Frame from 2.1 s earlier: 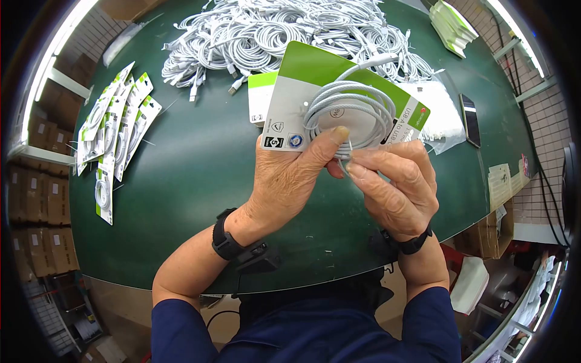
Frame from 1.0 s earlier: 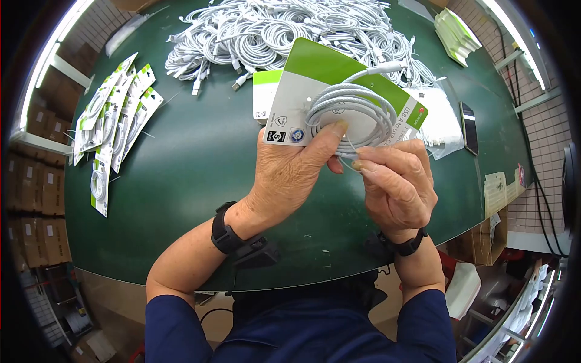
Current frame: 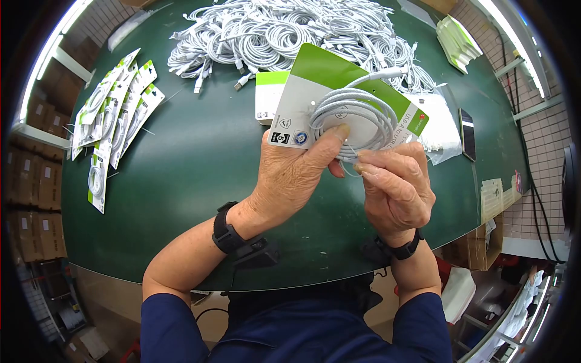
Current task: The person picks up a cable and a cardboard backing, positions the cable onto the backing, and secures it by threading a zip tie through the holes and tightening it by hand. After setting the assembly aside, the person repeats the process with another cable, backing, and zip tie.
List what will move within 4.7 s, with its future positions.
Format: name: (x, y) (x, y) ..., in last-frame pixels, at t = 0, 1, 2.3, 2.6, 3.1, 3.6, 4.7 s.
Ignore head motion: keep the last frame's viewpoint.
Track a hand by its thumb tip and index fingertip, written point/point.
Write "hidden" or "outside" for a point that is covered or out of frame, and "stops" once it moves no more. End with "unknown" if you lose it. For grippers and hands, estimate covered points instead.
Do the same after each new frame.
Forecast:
green and white cardboard backing: (343, 105) (344, 112) (363, 129) (370, 141) (373, 166) (375, 174) (370, 153)
coiled white USB cable: (354, 122) (355, 122) (366, 140) (376, 158) (380, 187) (375, 191) (377, 172)
white zip tie: (350, 165) (348, 162) (341, 172) (349, 186) (352, 209) (358, 208) (346, 193)
left hand: (344, 131)/(341, 112) (343, 138)/(343, 123) (356, 143)/(357, 115) (363, 158)/(369, 141) (362, 187)/(373, 165) (361, 194)/(367, 184) (366, 176)/(371, 149)
right hand: (353, 171)/(363, 167) (356, 152)/(359, 151) (395, 146)/(380, 117) (399, 176)/(375, 140) (370, 180)/(344, 161) (371, 173)/(355, 173) (381, 183)/(368, 159)

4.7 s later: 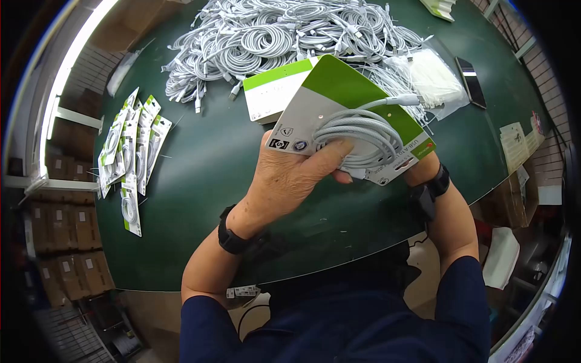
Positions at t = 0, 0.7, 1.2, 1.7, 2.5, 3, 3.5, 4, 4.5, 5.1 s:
green and white cardboard backing: (347, 122) (349, 121) (348, 123) (352, 122) (324, 176) (327, 140) (305, 122) (325, 153) (321, 150) (308, 153)
coiled white USB cable: (359, 138) (360, 132) (356, 134) (364, 128) (337, 192) (338, 161) (309, 122) (315, 160) (310, 161) (309, 158)
white zip tie: (343, 167) (345, 161) (343, 157) (346, 156) (328, 161) hidden hidden hidden hidden (294, 136)
left hand: (347, 144)/(349, 118) (344, 166)/(345, 119) (340, 160)/(345, 127) (344, 160)/(348, 136) (331, 166)/(317, 167) (325, 160)/(323, 146) (299, 138)/(301, 125) (305, 160)/(296, 109) (294, 163)/(296, 138) (286, 159)/(291, 150)
right hand: (373, 149)/(358, 129) (371, 133)/(354, 111) (365, 141)/(350, 112) (363, 154)/(353, 117) (331, 160)/(334, 158) (336, 125)/(340, 126) (343, 105)/(340, 91) (340, 127)/(333, 113) (335, 133)/(322, 112) (326, 146)/(323, 135)

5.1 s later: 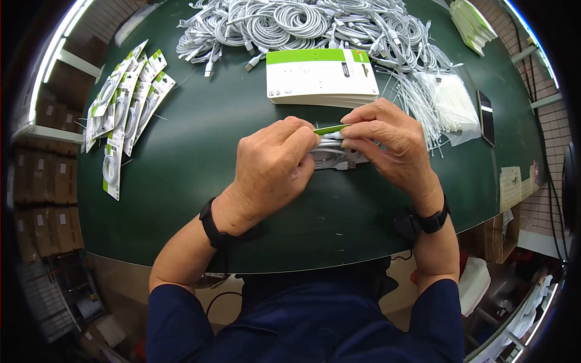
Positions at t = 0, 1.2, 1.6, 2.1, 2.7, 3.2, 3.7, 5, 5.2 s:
green and white cardboard backing: (327, 147) (344, 146) (351, 156) (355, 160) (364, 176) (364, 177) (365, 179) hidden hidden
coiled white USB cable: (327, 152) (333, 154) (340, 163) (342, 166) (357, 181) (355, 182) (356, 183) hidden hidden
white zip tie: (317, 125) (324, 126) (333, 135) (338, 137) (352, 154) (350, 153) (350, 154) hidden hidden
white zip tie: hidden hidden hidden hidden (410, 96) (382, 118) (371, 128) (350, 143) (351, 145)
left hand: (301, 147)/(311, 140) (308, 149)/(316, 144) (316, 158)/(323, 153) (318, 159)/(326, 155) (330, 174)/(339, 174) stops
right hand: (348, 144)/(348, 133) (385, 113)/(388, 102) (409, 112)/(416, 104) (410, 101)/(412, 102) (412, 86)/(412, 83) (386, 105)/(375, 91) (371, 115)/(367, 118) (344, 144)/(347, 146) (346, 144)/(349, 146)

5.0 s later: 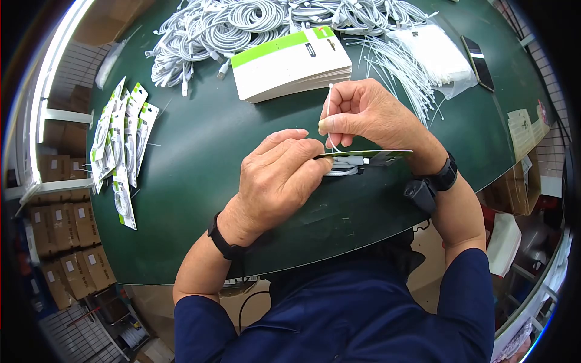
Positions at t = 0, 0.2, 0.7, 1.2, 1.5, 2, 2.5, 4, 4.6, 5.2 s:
white zip tie: (328, 123) (329, 125) (330, 117) (329, 116) (331, 115) (332, 113) (333, 142) hidden hidden hidden
right hand: (322, 126)/(326, 127) (323, 126)/(328, 127) (323, 118)/(330, 120) (324, 117)/(330, 119) (324, 115)/(331, 116) (324, 112)/(331, 115) (327, 143)/(327, 136) unknown

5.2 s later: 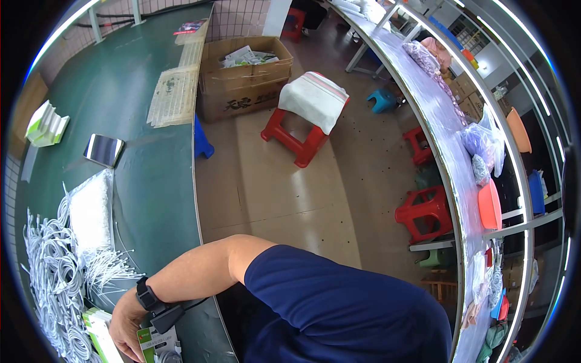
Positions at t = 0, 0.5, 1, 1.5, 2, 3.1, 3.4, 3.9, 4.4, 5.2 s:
white zip tie: hidden hidden outside outside outside outside (146, 362) (147, 362) outside outside

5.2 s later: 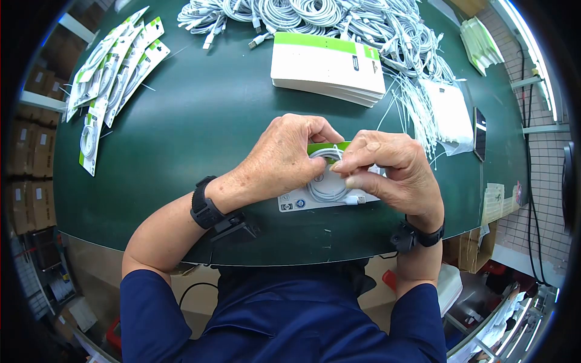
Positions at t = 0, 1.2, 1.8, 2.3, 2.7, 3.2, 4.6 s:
green and white cardboard backing: (330, 176) (327, 174) (327, 170) (327, 161) (325, 163) (323, 163) (320, 165)
coiled white USB cable: (330, 175) (328, 173) (325, 168) (326, 161) (326, 162) (324, 163) (320, 166)
white zip tie: (339, 155) (334, 162) (333, 153) (344, 144) stops
left hand: (335, 162)/(335, 144) (323, 156)/(328, 151) (315, 152)/(327, 143) (319, 142)/(329, 136) (316, 142)/(328, 134) (313, 143)/(326, 135) (308, 147)/(325, 137)
right hand: (346, 183)/(338, 169) (347, 160)/(335, 151) (337, 167)/(335, 160) (342, 155)/(360, 159) (340, 159)/(361, 171) (338, 159)/(357, 171) (333, 159)/(354, 173)

